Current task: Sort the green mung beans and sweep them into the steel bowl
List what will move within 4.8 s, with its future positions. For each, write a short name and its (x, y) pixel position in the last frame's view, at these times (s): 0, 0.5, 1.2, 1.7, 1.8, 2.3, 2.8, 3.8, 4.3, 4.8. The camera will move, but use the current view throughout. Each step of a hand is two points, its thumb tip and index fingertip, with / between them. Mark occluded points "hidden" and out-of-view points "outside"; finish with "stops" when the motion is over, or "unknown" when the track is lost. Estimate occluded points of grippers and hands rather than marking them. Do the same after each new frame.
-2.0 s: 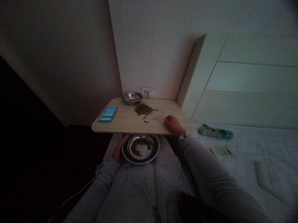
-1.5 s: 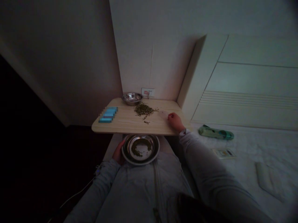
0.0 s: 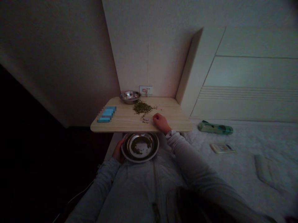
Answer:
translucent plastic scraper card: (148, 117) (148, 118) (147, 119) (147, 121) (147, 122) (147, 123) (146, 124) (150, 116) (144, 124) (157, 120)
right hand: (154, 119)/(153, 119) (155, 118)/(154, 119) (154, 119)/(153, 120) (154, 119)/(154, 120) (154, 119)/(154, 120) (154, 119)/(153, 121) (153, 122)/(153, 123) (157, 118)/(156, 120) (151, 126)/(151, 126) (164, 121)/(164, 122)

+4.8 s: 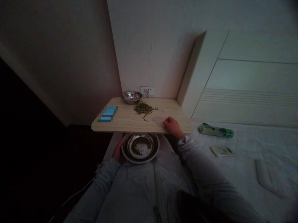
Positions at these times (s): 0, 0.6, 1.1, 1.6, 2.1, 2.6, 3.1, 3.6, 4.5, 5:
right hand: (165, 123)/(165, 123) (164, 117)/(162, 117) (163, 119)/(162, 120) (163, 119)/(162, 120) (163, 119)/(163, 121) (163, 119)/(162, 120) (162, 119)/(161, 120) stops

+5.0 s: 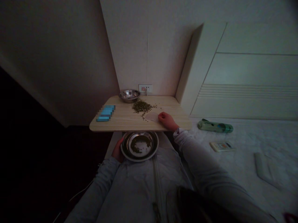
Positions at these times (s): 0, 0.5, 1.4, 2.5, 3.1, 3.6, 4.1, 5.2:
translucent plastic scraper card: (152, 117) (158, 114) (162, 112) stops
right hand: (160, 118)/(158, 118) (164, 116)/(164, 116) stops

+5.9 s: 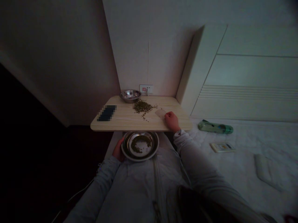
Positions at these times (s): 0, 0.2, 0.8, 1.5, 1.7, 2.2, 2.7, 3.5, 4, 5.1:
large steel bowl: (140, 145) (141, 145) (140, 145) (141, 145) (141, 145) (143, 145) (143, 145) (145, 146) (132, 137) (123, 119)
translucent plastic scraper card: (161, 113) (161, 113) (161, 114) (161, 114) (161, 114) (161, 114) (156, 117) stops
left hand: (126, 137)/(132, 136) (126, 137)/(132, 136) (126, 137)/(132, 136) (127, 137)/(133, 135) (127, 138)/(132, 136) (129, 143)/(132, 140) (130, 144)/(133, 140) (132, 149)/(135, 145) (116, 138)/(119, 135) (103, 110)/(104, 116)

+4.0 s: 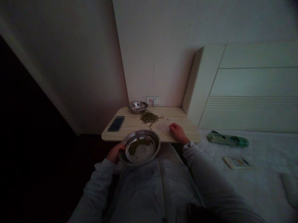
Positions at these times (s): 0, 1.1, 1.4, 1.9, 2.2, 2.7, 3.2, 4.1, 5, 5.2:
large steel bowl: (140, 147) (131, 130) (130, 130) (107, 169) (132, 160) (150, 151) stops
translucent plastic scraper card: (163, 128) (162, 128) (162, 128) (163, 127) (162, 128) (161, 130) (158, 134) (160, 127) stops
left hand: (125, 149)/(128, 145) (113, 121)/(114, 126) (121, 135)/(120, 134) (101, 158)/(106, 152) (123, 156)/(126, 151) (142, 156)/(141, 149) stops
right hand: (171, 128)/(169, 129) (170, 128)/(169, 129) (170, 128)/(169, 129) (170, 127)/(169, 129) (170, 128)/(168, 129) (169, 129)/(168, 131) (166, 132)/(165, 134) (167, 127)/(166, 128) stops

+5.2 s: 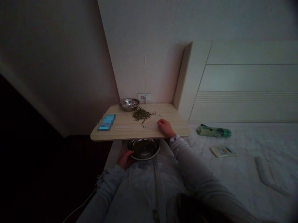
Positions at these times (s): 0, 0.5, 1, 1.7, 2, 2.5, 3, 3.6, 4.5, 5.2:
translucent plastic scraper card: (152, 124) (151, 126) (154, 127) (159, 119) (150, 122) (150, 123) stops
right hand: (159, 123)/(158, 125) (158, 128)/(157, 128) (160, 128)/(160, 129) (165, 120)/(164, 120) (157, 121)/(155, 122) stops

